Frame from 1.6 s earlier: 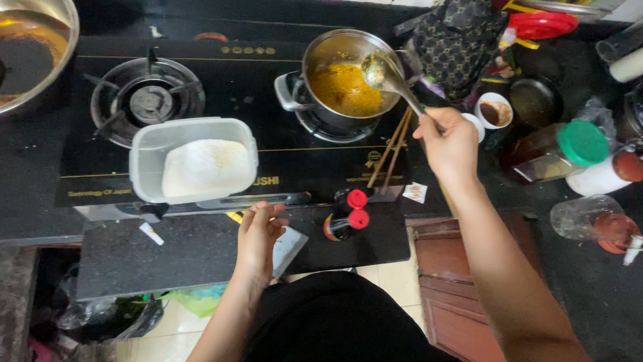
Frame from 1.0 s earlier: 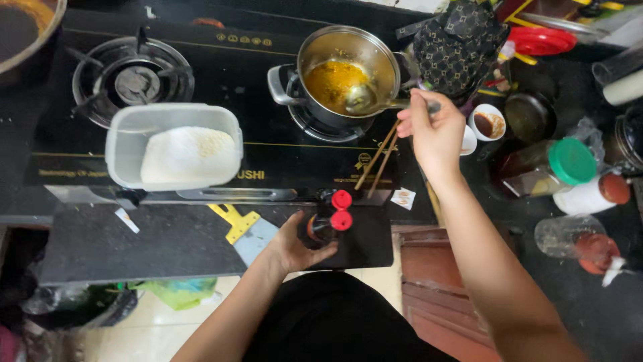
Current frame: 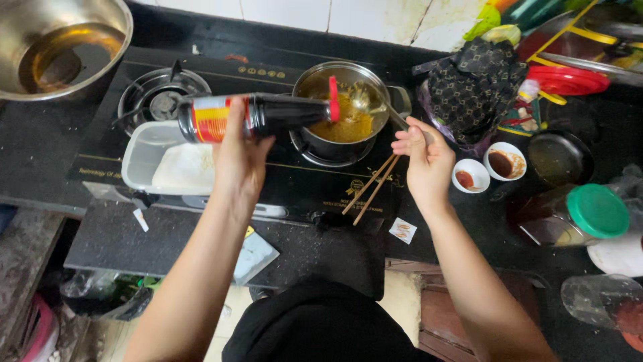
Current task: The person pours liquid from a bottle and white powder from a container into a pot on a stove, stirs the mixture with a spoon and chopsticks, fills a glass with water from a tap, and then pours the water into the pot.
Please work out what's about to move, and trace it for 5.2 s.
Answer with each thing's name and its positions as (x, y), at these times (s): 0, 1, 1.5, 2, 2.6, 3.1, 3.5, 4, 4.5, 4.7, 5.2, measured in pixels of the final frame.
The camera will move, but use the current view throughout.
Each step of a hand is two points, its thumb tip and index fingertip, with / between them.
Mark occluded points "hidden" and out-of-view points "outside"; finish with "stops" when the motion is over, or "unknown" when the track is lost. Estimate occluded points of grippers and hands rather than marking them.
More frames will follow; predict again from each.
metal spoon: (387, 111) (377, 112) (371, 120) (307, 85) stops
sauce bottle with red flip cap: (251, 117) (308, 57) (319, 61) (337, 58) (355, 53) (371, 58) (369, 61) (368, 66) (368, 60) (378, 73) (371, 70)
left hand: (235, 104)/(235, 99) (333, 75)/(306, 46) (341, 74)/(320, 46) (357, 73)/(340, 47) (372, 66)/(355, 43) (388, 70)/(372, 50) (383, 68)/(366, 55) (376, 73)/(363, 63) (388, 77)/(362, 38) (388, 109)/(374, 36) (378, 98)/(369, 43)
right hand: (414, 130)/(408, 121) (393, 132)/(400, 123) (378, 147)/(389, 139) (345, 91)/(351, 56) (361, 74)/(368, 50) (376, 78)/(382, 58) (375, 72)/(379, 56) (372, 73)/(379, 67) (342, 108)/(388, 45) (351, 106)/(361, 72) (359, 102)/(374, 56)

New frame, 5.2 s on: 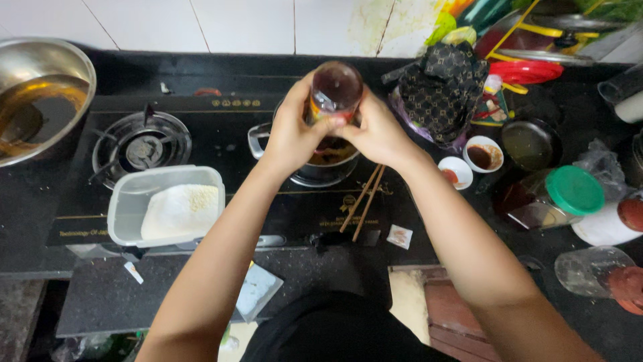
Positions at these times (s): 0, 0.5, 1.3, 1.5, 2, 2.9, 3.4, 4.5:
sauce bottle with red flip cap: (335, 97) (345, 87) (345, 92) (345, 93) (344, 99) (341, 92) (338, 93) (351, 93)
left hand: (346, 121)/(328, 70) (358, 106)/(333, 66) (341, 99)/(328, 76) (339, 101)/(327, 79) (336, 100)/(328, 86) (350, 122)/(335, 66) (353, 113)/(337, 63) (342, 98)/(334, 77)
right hand: (328, 126)/(335, 80) (343, 106)/(353, 73) (338, 97)/(353, 85) (340, 97)/(354, 87) (343, 95)/(354, 90) (318, 128)/(349, 71) (335, 112)/(343, 76) (342, 94)/(357, 86)

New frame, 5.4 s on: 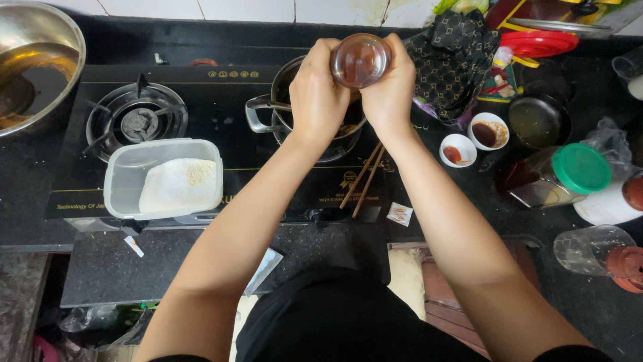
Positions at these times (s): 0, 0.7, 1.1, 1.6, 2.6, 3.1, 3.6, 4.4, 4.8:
metal spoon: (281, 107) (281, 107) (281, 107) (281, 107) (281, 107) (281, 107) (281, 107) (291, 103) (358, 101)
sauce bottle with red flip cap: (360, 66) (393, 68) (411, 127) (438, 196) (511, 201) (486, 186) stops
clear plastic container: (164, 178) (164, 178) (164, 178) (164, 178) (164, 178) (164, 178) (164, 178) (164, 178) (148, 169)
left hand: (352, 68)/(342, 51) (354, 72)/(320, 12) (377, 176)/(367, 153) (462, 209)/(450, 177) (499, 232)/(482, 180) (454, 233)/(439, 204) (309, 213)/(311, 207) (132, 201)/(144, 207) (127, 202)/(113, 204)
right hand: (355, 60)/(368, 59) (398, 66)/(414, 49) (428, 137)/(419, 135) (430, 230)/(445, 210) (482, 204)/(503, 193) (471, 202)/(526, 210) (354, 193)/(362, 187) (241, 81)/(252, 68) (358, 84)/(360, 88)

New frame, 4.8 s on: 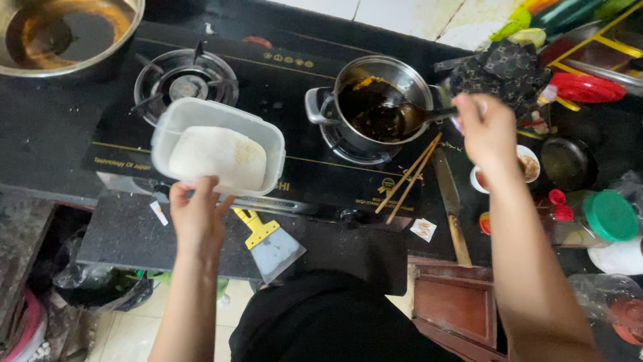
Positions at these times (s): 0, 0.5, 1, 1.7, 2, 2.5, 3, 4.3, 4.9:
metal spoon: (434, 115) (428, 115) (432, 121) (439, 126) (437, 124) (435, 115) (420, 101) (411, 104) (428, 103)
clear plastic container: (218, 147) (271, 77) (335, 30) (398, 45) (414, 67) (342, 30) (228, 126) (238, 158) (238, 158)
left hand: (213, 178)/(197, 178) (290, 124)/(247, 103) (365, 83)/(305, 40) (400, 101)/(379, 32) (402, 113)/(399, 48) (372, 86)/(307, 54) (260, 149)/(245, 151) (317, 118)/(321, 119) (321, 121)/(322, 112)
right hand: (460, 100)/(456, 105) (465, 132)/(464, 125) (469, 139)/(467, 130) (472, 131)/(467, 123) (469, 131)/(463, 124) (469, 134)/(465, 125) (446, 127)/(441, 118) (443, 127)/(435, 118) (455, 117)/(453, 114)

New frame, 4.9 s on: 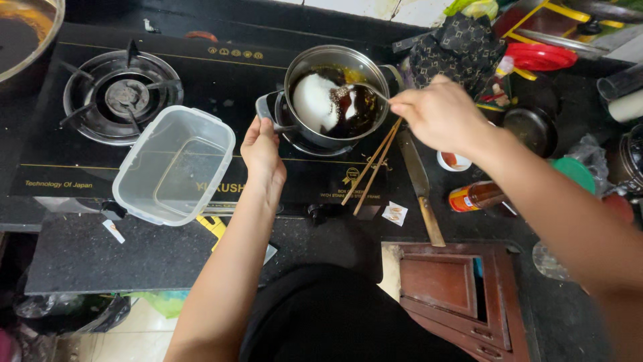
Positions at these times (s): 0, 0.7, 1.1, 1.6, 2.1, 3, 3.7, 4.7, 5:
metal spoon: (374, 93) (333, 123) (340, 110) (360, 130) (344, 110) (340, 129) (345, 117) (362, 111) (357, 111)
right hand: (393, 109)/(393, 105) (356, 155)/(351, 146) (352, 147)/(349, 134) (380, 173)/(376, 161) (350, 148)/(349, 135) (356, 168)/(353, 156) (354, 160)/(355, 154) (364, 148)/(366, 144) (363, 145)/(361, 145)

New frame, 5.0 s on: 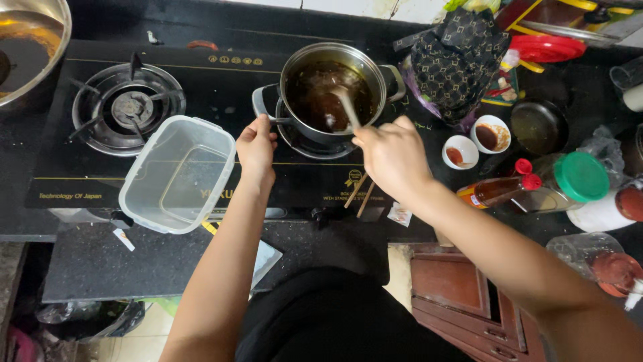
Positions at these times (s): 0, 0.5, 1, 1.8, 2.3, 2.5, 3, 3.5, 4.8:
metal spoon: (350, 112) (338, 130) (344, 113) (345, 126) (331, 107) (345, 79) (338, 126) (329, 79) (335, 74)
left hand: (264, 116)/(271, 121) (265, 115)/(271, 120) (265, 116)/(271, 121) (267, 119)/(247, 98) (276, 123)/(261, 93) (276, 122)/(262, 95) (276, 124)/(263, 93) (273, 121)/(261, 92) (263, 115)/(258, 89)
right hand: (356, 146)/(355, 146) (349, 158)/(350, 156) (347, 150)/(353, 151) (347, 156)/(348, 155) (352, 139)/(345, 136) (363, 109)/(359, 105) (369, 149)/(363, 149) (349, 103)/(343, 103) (343, 92)/(345, 84)

